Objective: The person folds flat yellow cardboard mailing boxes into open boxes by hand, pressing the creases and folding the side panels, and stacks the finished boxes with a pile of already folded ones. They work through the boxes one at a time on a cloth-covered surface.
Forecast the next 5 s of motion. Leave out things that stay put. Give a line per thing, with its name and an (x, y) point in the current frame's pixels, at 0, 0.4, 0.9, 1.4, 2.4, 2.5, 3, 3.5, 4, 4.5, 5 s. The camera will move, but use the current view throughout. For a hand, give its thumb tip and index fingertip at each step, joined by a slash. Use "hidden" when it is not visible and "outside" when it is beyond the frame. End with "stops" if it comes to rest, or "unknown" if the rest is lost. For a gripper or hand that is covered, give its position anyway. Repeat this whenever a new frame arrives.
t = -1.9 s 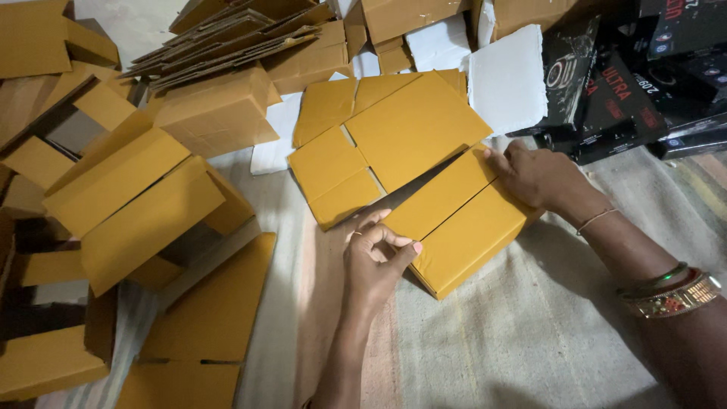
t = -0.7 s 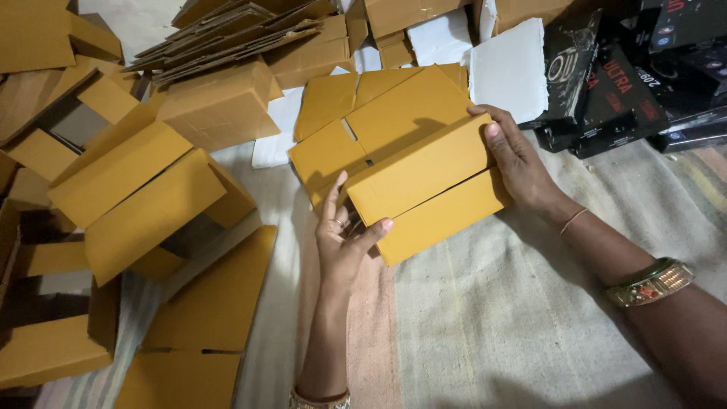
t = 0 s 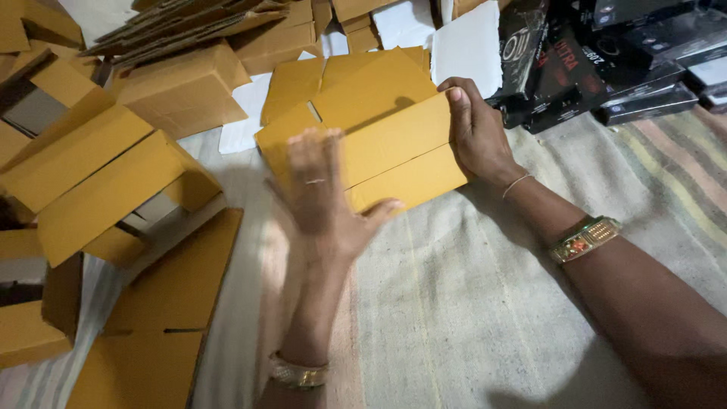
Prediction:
yellow cardboard mailing box: (398, 161) (394, 163) (389, 167) (401, 158) (412, 151) (409, 151) (402, 156) (403, 153) (408, 151) (404, 152) (423, 158)
left hand: (391, 208)/(331, 132) (466, 177)/(449, 81) (468, 184)/(445, 90) (421, 203)/(367, 120) (368, 169)/(371, 158) (363, 171)/(369, 164) (363, 165)/(362, 156) (363, 165)/(363, 159) (361, 166)/(367, 160) (361, 166)/(364, 162) (397, 173)/(376, 145)
right hand: (456, 91)/(446, 91) (461, 91)/(450, 83) (455, 92)/(447, 85) (450, 91)/(443, 90) (377, 178)/(368, 133) (364, 190)/(353, 144) (406, 144)/(413, 96) (433, 117)/(443, 71) (365, 197)/(358, 142) (439, 121)/(451, 78) (414, 118)/(409, 100)

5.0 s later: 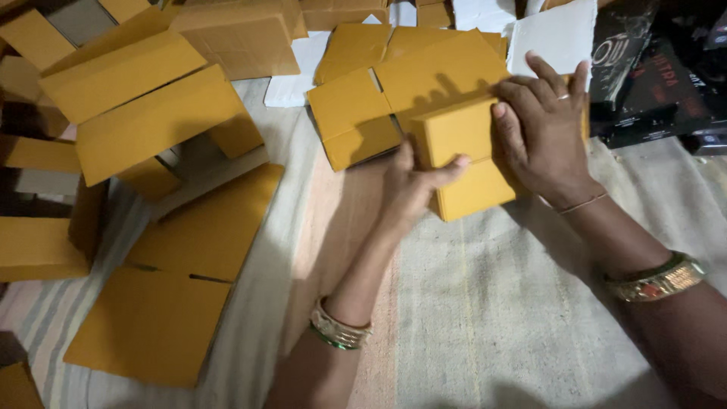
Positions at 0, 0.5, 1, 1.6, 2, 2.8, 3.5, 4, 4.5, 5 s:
yellow cardboard mailing box: (495, 150) (519, 155) (509, 155) (512, 149) (493, 150) (475, 148) (472, 149) (479, 148) (482, 146) (474, 146)
left hand: (466, 160)/(443, 127) (479, 177)/(447, 138) (476, 169)/(451, 139) (470, 169)/(449, 140) (462, 166)/(439, 135) (523, 192)/(523, 81) (541, 183)/(526, 77) (494, 194)/(457, 95) (452, 161)/(418, 125) (446, 155)/(422, 132)
right hand: (499, 105)/(493, 85) (485, 114)/(479, 120) (597, 79)/(576, 87) (468, 135)/(460, 106) (568, 84)/(565, 63) (560, 82)/(544, 79) (556, 83)/(538, 79) (554, 82)/(538, 80) (560, 84)/(541, 83) (521, 102)/(531, 57)

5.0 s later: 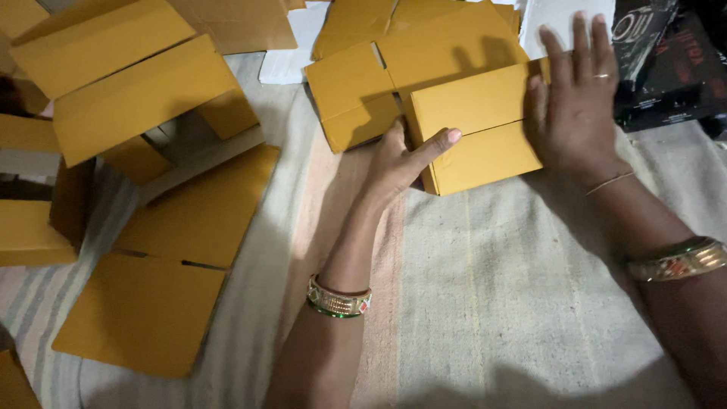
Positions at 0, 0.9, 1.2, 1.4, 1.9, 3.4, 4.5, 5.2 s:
yellow cardboard mailing box: (483, 126) (484, 124) (488, 121) (494, 120) (496, 121) (504, 144) (513, 140) (527, 94)
left hand: (453, 135)/(427, 111) (447, 132)/(413, 113) (449, 134)/(413, 113) (448, 133)/(409, 115) (448, 132)/(419, 112) (453, 185)/(449, 129) (432, 177)/(444, 98) (481, 166)/(446, 114)
right hand: (536, 77)/(550, 28) (528, 89)/(544, 40) (551, 77)/(570, 29) (493, 110)/(503, 59) (465, 124)/(460, 72) (543, 74)/(518, 102) (489, 108)/(481, 124) (675, 38)/(618, 26)

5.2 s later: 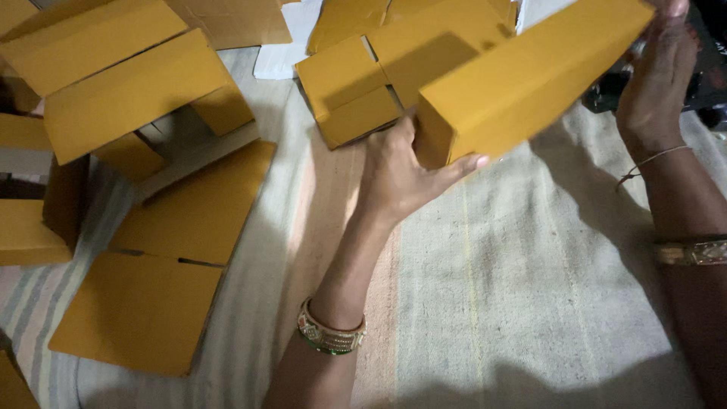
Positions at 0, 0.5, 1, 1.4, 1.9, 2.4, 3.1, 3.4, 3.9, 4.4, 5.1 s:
yellow cardboard mailing box: (525, 85) (507, 126) (495, 136) (496, 128) (485, 128) (475, 137) (489, 126) (486, 131) (481, 130) (492, 125) (477, 129)
left hand: (479, 159)/(443, 108) (465, 158)/(456, 148) (469, 162)/(453, 145) (468, 153)/(424, 111) (540, 178)/(524, 53) (556, 168)/(552, 45) (491, 192)/(438, 83) (458, 149)/(384, 92) (444, 142)/(413, 119) (445, 143)/(413, 117) (442, 143)/(403, 123)
right hand: (674, 27)/(616, 16) (445, 130)/(429, 93) (559, 57)/(569, 19) (579, 50)/(547, 46) (573, 49)/(543, 53) (568, 55)/(537, 52) (567, 52)/(535, 61) (575, 53)/(539, 62) (531, 71)/(536, 29) (448, 134)/(425, 91) (529, 79)/(538, 36)

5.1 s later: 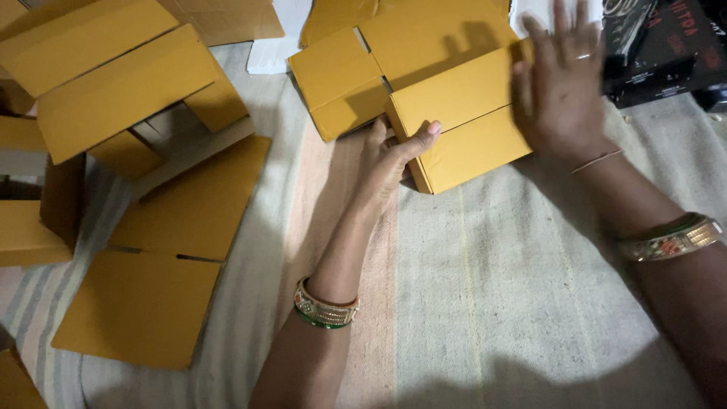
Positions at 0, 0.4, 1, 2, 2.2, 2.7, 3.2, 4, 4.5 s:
yellow cardboard mailing box: (471, 117) (486, 110) (477, 113) (463, 113) (460, 116) (463, 114) (471, 112) hidden hidden
yellow cardboard mailing box: (398, 50) (398, 50) (398, 50) (398, 50) (398, 50) (398, 50) (398, 50) (398, 50) (413, 57)
left hand: (436, 132)/(398, 114) (432, 131)/(403, 111) (436, 134)/(399, 111) (528, 161)/(501, 38) (547, 146)/(536, 32) (533, 150)/(509, 35) (473, 167)/(406, 70) (104, 137)/(189, 23) (313, 99)/(309, 102)
right hand: (522, 65)/(530, 21) (431, 131)/(406, 89) (549, 52)/(552, 22) (541, 47)/(519, 49) (544, 48)/(522, 37) (541, 47)/(521, 41) (541, 45)/(522, 41) (577, 37)/(556, 35) (523, 72)/(527, 53)

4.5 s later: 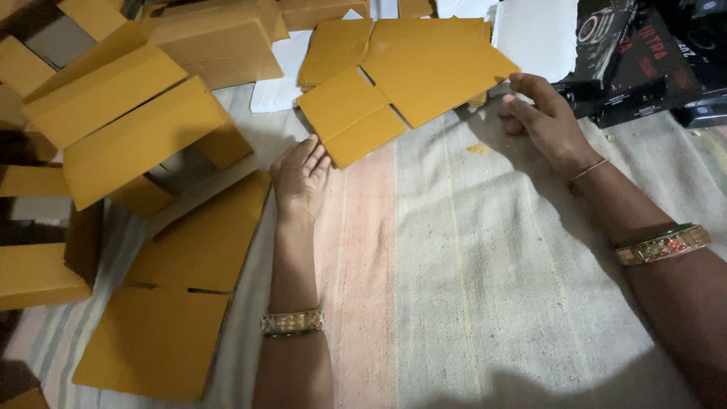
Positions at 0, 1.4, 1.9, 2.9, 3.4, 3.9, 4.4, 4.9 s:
yellow cardboard mailing box: (403, 91) (452, 131) (451, 135) (451, 147) (453, 150) (454, 150) (454, 154) (443, 156)
left hand: (312, 134)/(308, 137) (349, 143)/(322, 99) (414, 151)/(340, 97) (391, 150)/(359, 126) (402, 157)/(382, 139) (404, 156)/(393, 156) (428, 152)/(402, 147) (555, 149)/(477, 69)
right hand: (508, 98)/(511, 80) (618, 28)/(548, 59) (605, 45)/(517, 118) (499, 92)/(507, 58) (505, 95)/(499, 50) (501, 88)/(497, 75) (496, 92)/(493, 83) (513, 92)/(503, 84)

